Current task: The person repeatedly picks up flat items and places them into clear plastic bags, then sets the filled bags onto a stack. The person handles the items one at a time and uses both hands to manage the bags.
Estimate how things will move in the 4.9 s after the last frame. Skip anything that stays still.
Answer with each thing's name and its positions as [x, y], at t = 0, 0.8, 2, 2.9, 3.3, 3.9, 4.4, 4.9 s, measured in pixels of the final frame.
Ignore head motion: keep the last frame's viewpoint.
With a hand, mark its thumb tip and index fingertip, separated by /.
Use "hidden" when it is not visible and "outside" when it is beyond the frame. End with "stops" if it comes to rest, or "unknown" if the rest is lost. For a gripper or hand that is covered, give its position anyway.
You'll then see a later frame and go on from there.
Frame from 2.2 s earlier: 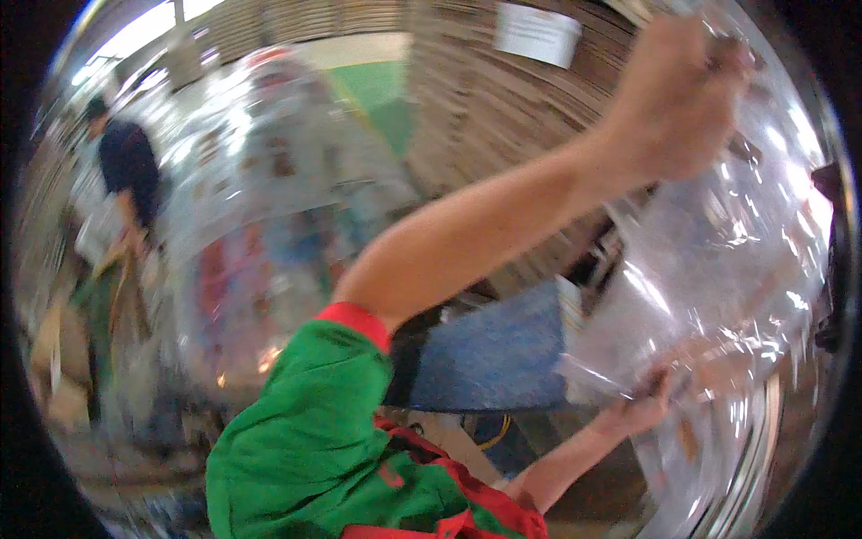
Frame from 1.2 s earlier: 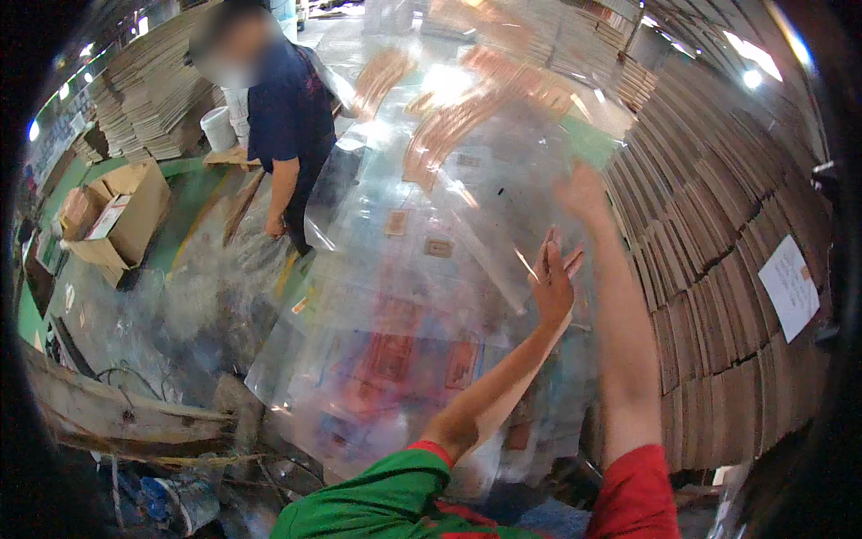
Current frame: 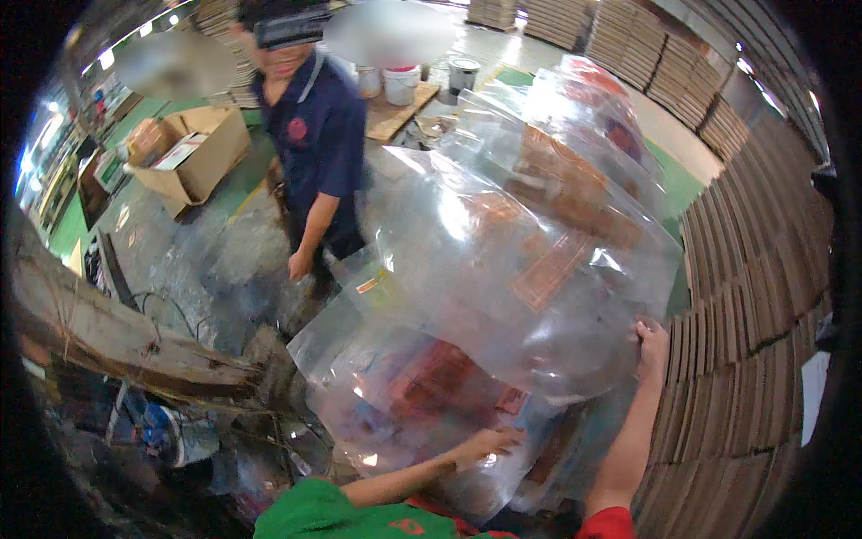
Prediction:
clear plastic sheet with two orange patches: [505, 269] [504, 269] [524, 273] [515, 245] stops
left hand: [511, 452]/[534, 440] [451, 339]/[464, 338] [460, 386]/[465, 384] [377, 531]/[375, 525] [352, 509]/[349, 503] [375, 509]/[377, 505] outside/[470, 535] [484, 524]/[482, 520]
right hand: [639, 323]/[637, 317] [605, 380]/[605, 377] [553, 465]/[564, 458] outside outside unknown

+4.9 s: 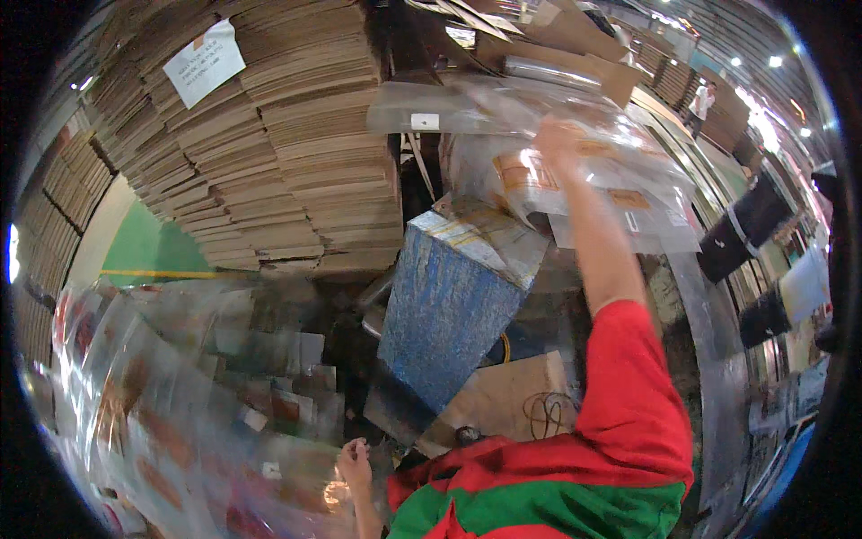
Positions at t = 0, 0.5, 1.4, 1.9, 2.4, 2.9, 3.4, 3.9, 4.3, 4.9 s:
clear plastic sheet with yellow patches and red stripe: [566, 141] [652, 103] [703, 211] [673, 224] [556, 320] [419, 447] [159, 490] [68, 437] [121, 452] [138, 448]
left hand: [358, 442]/[360, 440] [481, 273]/[486, 252] [507, 223]/[498, 216] [158, 290]/[161, 267] [142, 390]/[119, 346] [295, 460]/[308, 454] [354, 483]/[343, 451] [250, 435]/[245, 414] [221, 456]/[218, 439] [263, 532]/[263, 508]
right hand: [547, 128]/[553, 123] [669, 76]/[669, 68] [689, 255]/[679, 254] [679, 221]/[666, 217] [647, 203]/[645, 196] [490, 226]/[485, 201] [55, 234]/[67, 186] unknown

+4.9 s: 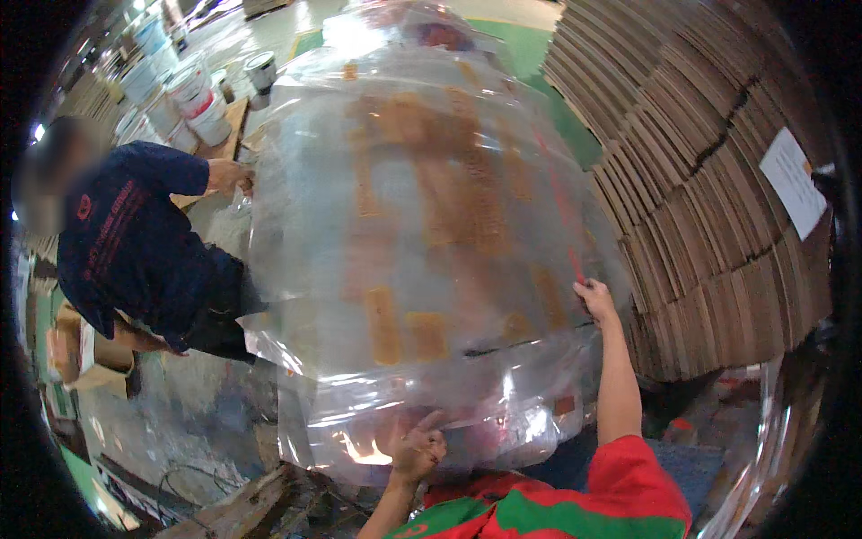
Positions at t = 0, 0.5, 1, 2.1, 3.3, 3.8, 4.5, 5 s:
clear plastic sheet with yellow patches and red stripe: [438, 229] [477, 239] [487, 232] [481, 289] [422, 270] [436, 233] [589, 294] [589, 294]
left hand: [394, 423]/[436, 418] [389, 438]/[387, 426] [393, 395]/[381, 388] [410, 459]/[402, 458] [339, 428]/[334, 420] [339, 407]/[330, 405] [508, 387]/[482, 367] [710, 503]/[724, 495]
right hand: [574, 284]/[578, 289] [575, 202]/[570, 211] [552, 136]/[546, 126] [571, 273]/[581, 255] [544, 256]/[542, 261] [563, 286]/[574, 273] [644, 519]/[647, 517] outside

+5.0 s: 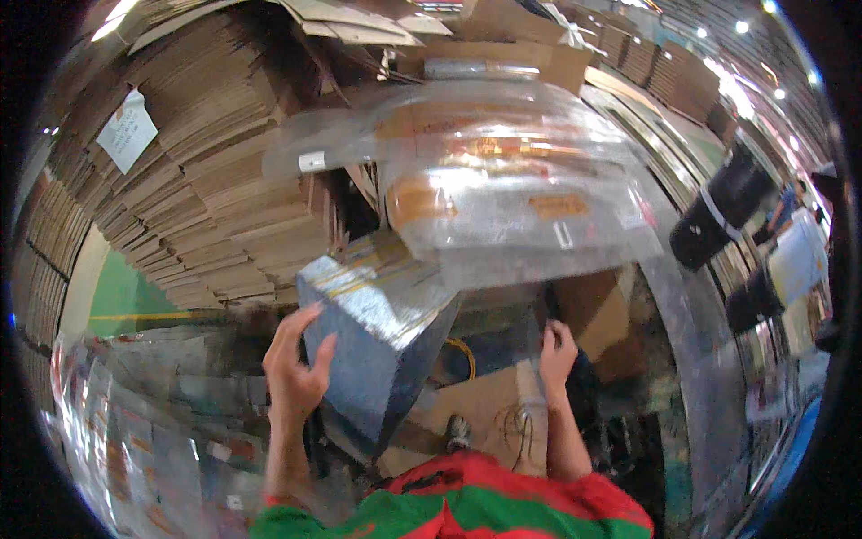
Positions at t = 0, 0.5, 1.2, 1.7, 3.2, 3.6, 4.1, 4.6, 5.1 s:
large clear plastic sheet with blue markings and edge strips: [471, 137] [476, 135] [462, 203] [455, 226] [479, 255] [487, 295] [497, 327] [506, 409] [466, 500]
left hand: [322, 337]/[311, 312] [367, 161]/[370, 144] [480, 259]/[489, 230] [500, 320]/[505, 286] [407, 119]/[381, 105] [484, 407]/[485, 402] [522, 429]/[496, 427] [497, 515]/[468, 518] outside
right hand: [550, 332]/[550, 326] [573, 468]/[578, 471] [593, 336]/[591, 335] [587, 263]/[564, 281] [564, 348]/[563, 341] [562, 342]/[556, 338] [563, 367]/[557, 365] [566, 406]/[566, 405] [508, 521]/[506, 511]

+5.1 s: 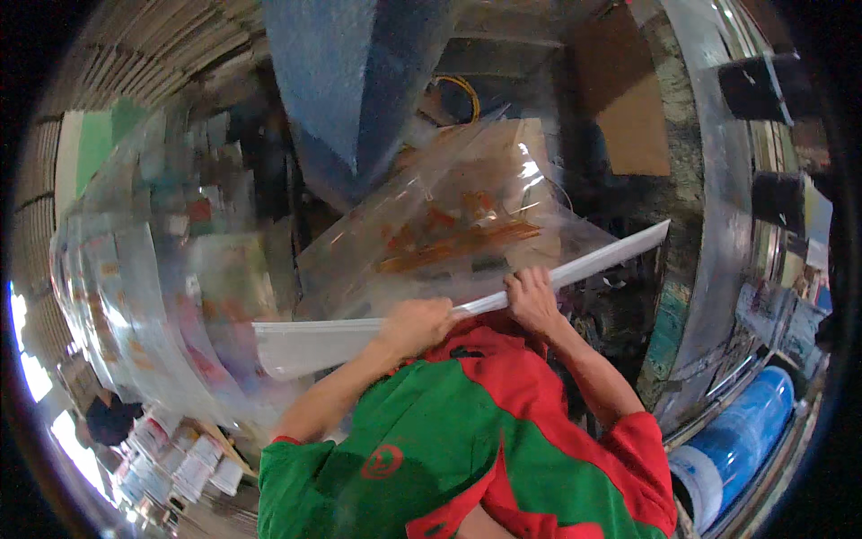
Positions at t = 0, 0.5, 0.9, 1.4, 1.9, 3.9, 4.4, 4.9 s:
large clear plastic sheet with blue markings and edge strips: [451, 256] [442, 276] [457, 278] [478, 272] [512, 280] [214, 391] [176, 421] [112, 396]
left hand: [460, 318]/[435, 314] [434, 345]/[422, 332] [458, 363]/[453, 350] [464, 366]/[463, 354] [451, 361]/[458, 343] [284, 449]/[271, 446] [308, 453]/[305, 455] [240, 437]/[246, 440]
right hand: [502, 289]/[501, 272] [478, 312]/[468, 301] [539, 317]/[530, 299] [553, 328]/[546, 306] [549, 314]/[541, 297] unknown

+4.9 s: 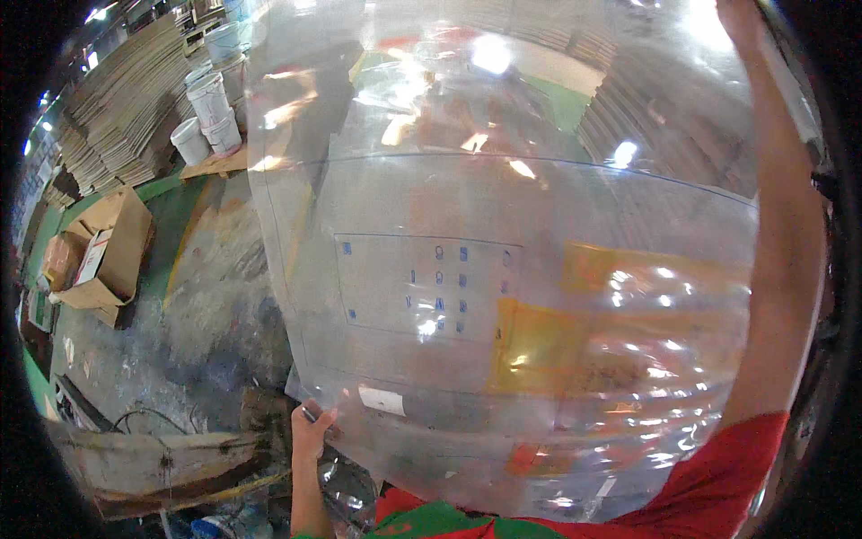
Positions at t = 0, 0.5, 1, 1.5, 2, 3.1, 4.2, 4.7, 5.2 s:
large clear plastic sheet with blue markings and edge strips: [519, 283] [475, 250] [487, 269] [493, 263] [477, 241] [515, 254] stops
left hand: [334, 405]/[327, 410] [355, 240]/[354, 244] [345, 244]/[342, 252] [326, 228]/[326, 239] [315, 212]/[315, 218] [504, 355]/[500, 335] [633, 491]/[636, 480] [602, 498]/[601, 488] [737, 503]/[740, 485]

